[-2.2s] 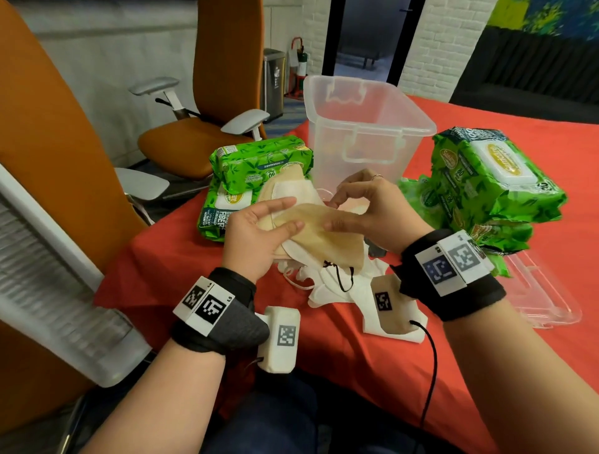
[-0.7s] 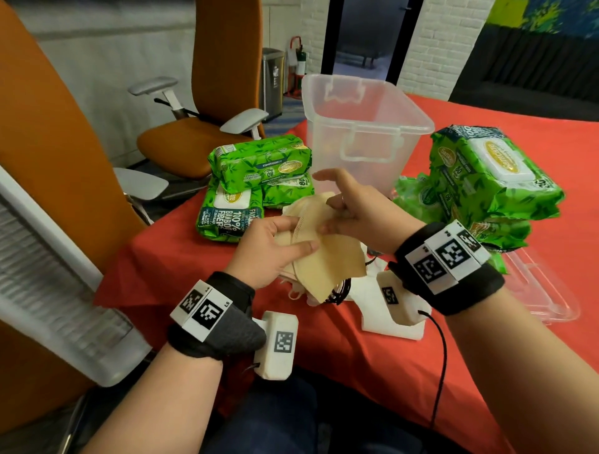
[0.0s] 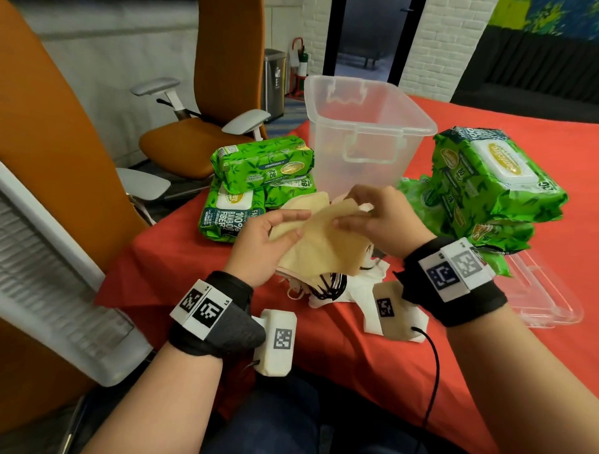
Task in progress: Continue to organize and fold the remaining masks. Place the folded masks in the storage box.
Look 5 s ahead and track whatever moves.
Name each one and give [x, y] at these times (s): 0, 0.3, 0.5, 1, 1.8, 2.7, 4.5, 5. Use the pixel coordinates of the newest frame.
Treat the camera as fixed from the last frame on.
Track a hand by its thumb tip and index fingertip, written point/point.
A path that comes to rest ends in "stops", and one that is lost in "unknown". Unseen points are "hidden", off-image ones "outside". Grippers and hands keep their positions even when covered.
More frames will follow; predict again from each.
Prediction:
stack of beige and white masks: [318, 241] [309, 233] [308, 238] [323, 252] [315, 244] [322, 228] [343, 78] [338, 136]
left hand: [302, 230]/[309, 212] [288, 198]/[309, 206] [293, 192]/[313, 204] [298, 223]/[321, 235] [302, 234]/[308, 172] [304, 215]/[324, 203] unknown
right hand: [330, 220]/[344, 210] [336, 191]/[348, 191] [295, 216]/[301, 227] [321, 203]/[332, 183] [300, 230]/[321, 182] [352, 232]/[335, 168] [358, 95]/[348, 77] [357, 133]/[353, 129]

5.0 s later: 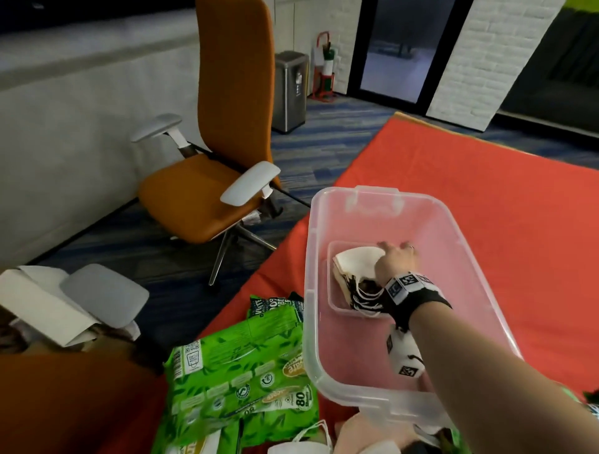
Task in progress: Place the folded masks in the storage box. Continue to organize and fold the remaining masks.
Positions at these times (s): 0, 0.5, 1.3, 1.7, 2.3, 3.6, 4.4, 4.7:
white face mask: [299, 447] [299, 447] [318, 429] [319, 422] [344, 402] outside outside outside
black face mask: outside outside outside outside outside hidden [413, 427] [411, 427]

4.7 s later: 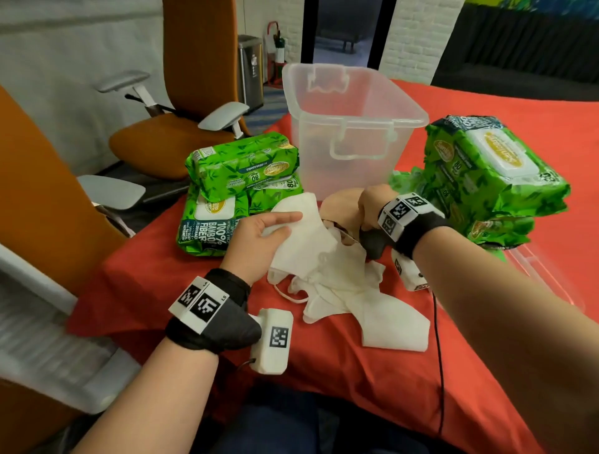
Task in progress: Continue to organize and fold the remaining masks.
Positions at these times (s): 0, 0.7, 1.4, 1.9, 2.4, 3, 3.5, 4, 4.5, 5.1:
white face mask: [299, 236] [291, 237] [305, 230] hidden hidden [273, 176] [275, 170] [268, 176] [263, 171] [260, 173]
black face mask: [373, 243] [355, 236] [336, 208] [317, 221] [293, 224] [279, 221] [264, 209] [268, 191] [261, 189] [259, 196]
pink face masks: [343, 208] [332, 217] [331, 168] [318, 177] [356, 184] [302, 217] [304, 215] [290, 230] [299, 229] [287, 222]
left hand: [287, 228]/[302, 212] [280, 231]/[293, 217] [309, 221]/[310, 210] [327, 206]/[317, 204] [268, 204]/[281, 197] [275, 207]/[288, 188] [280, 221]/[273, 179] [281, 198]/[291, 213] [273, 203]/[281, 202] [276, 204]/[284, 200]
right hand: [364, 228]/[366, 216] [323, 218]/[343, 222] [341, 174]/[350, 176] [314, 181]/[305, 181] [361, 162]/[364, 152] [296, 202]/[294, 194] [313, 181]/[331, 190] [289, 245]/[294, 229] [289, 213]/[307, 213] [354, 165]/[357, 168]

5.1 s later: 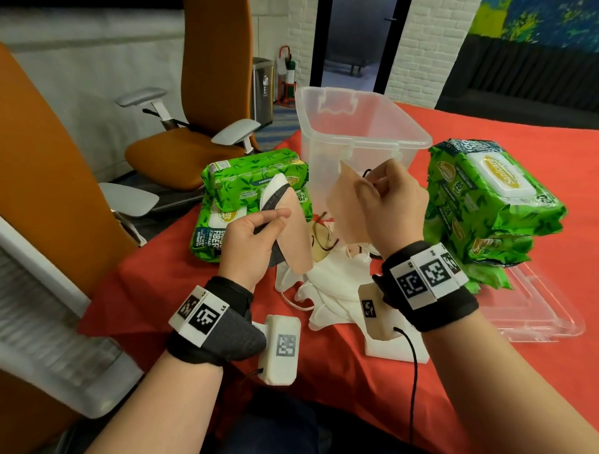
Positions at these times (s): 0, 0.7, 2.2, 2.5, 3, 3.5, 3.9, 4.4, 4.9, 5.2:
white face mask: [274, 185] [278, 184] hidden hidden hidden hidden hidden [284, 230] hidden hidden
black face mask: [273, 206] [277, 198] [278, 235] [288, 231] [307, 227] [327, 223] [343, 219] [325, 232] [306, 244] [309, 252]
pink face masks: [296, 232] [298, 240] [310, 254] [333, 201] [302, 241] [310, 251] [306, 257] [326, 190] hidden hidden
left hand: [287, 215]/[295, 211] [289, 216]/[291, 212] [302, 236]/[303, 214] [266, 206]/[284, 199] [289, 229]/[295, 212] [296, 240]/[308, 220] [296, 243]/[310, 221] [273, 193]/[295, 209] [296, 227]/[305, 227] [301, 230]/[311, 232]
right hand: [361, 181]/[364, 183] [326, 213]/[333, 209] [304, 240]/[312, 216] [355, 185]/[364, 185] [318, 215]/[305, 203] [304, 228]/[313, 215] [305, 240]/[317, 224] [334, 203]/[344, 201] [307, 232]/[311, 203] [306, 240]/[324, 228]

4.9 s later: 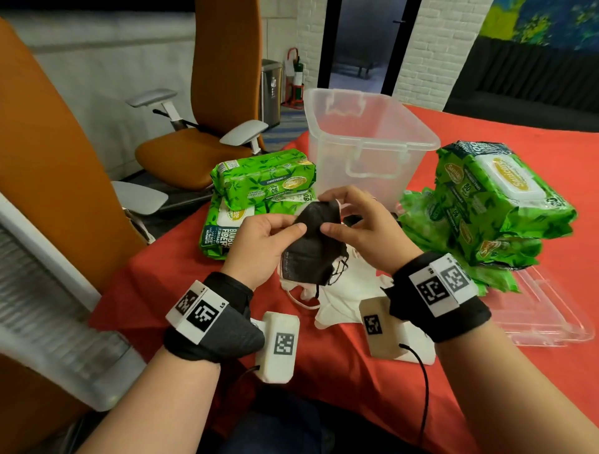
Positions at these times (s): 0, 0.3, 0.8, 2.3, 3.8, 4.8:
black face mask: [313, 243] [315, 251] [319, 236] [294, 211] [283, 204] [270, 199]
pink face masks: hidden hidden hidden [325, 235] [322, 216] [309, 223]
left hand: [303, 226]/[313, 226] [308, 229]/[318, 231] [300, 216]/[290, 198] [282, 217]/[287, 203] [275, 214]/[280, 199] [258, 209]/[264, 195]
right hand: [314, 231]/[318, 202] [313, 239]/[332, 227] [323, 215]/[337, 212] [294, 252]/[315, 207] [301, 243]/[323, 187] [318, 227]/[331, 188]

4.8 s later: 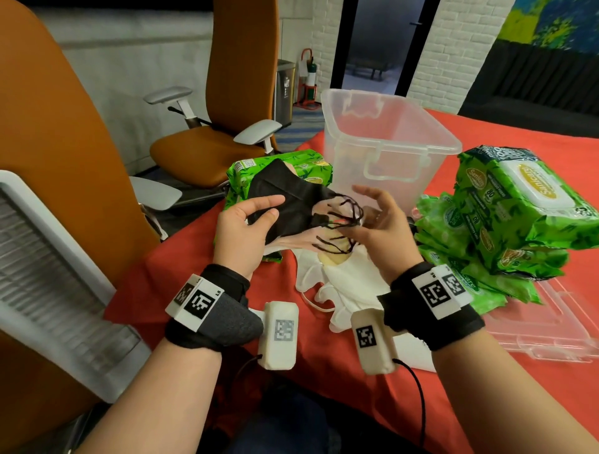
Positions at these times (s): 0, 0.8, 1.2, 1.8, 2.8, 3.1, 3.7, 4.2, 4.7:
black face mask: [288, 199] [315, 226] [325, 244] [323, 250] [305, 248] [300, 247] [313, 236] [311, 265] [310, 275]
pink face masks: [328, 225] [305, 270] [307, 285] hidden hidden hidden hidden hidden hidden
bunch of beige and black masks: hidden hidden hidden hidden [350, 237] [349, 236] [364, 221] [324, 218] [336, 236]
left hand: [276, 209]/[284, 195] [307, 242]/[316, 203] [315, 245]/[318, 194] [317, 234]/[323, 221] [297, 236]/[307, 218] [292, 237]/[303, 219] [317, 230]/[315, 212] [336, 223]/[331, 213] [319, 227]/[319, 201]
right hand: [336, 229]/[351, 189] [319, 236]/[317, 202] [328, 208]/[330, 184] [331, 211]/[345, 196] [356, 238]/[375, 239] [354, 228]/[383, 235] [380, 185]/[385, 195] [343, 196]/[333, 195] [326, 214]/[339, 210]

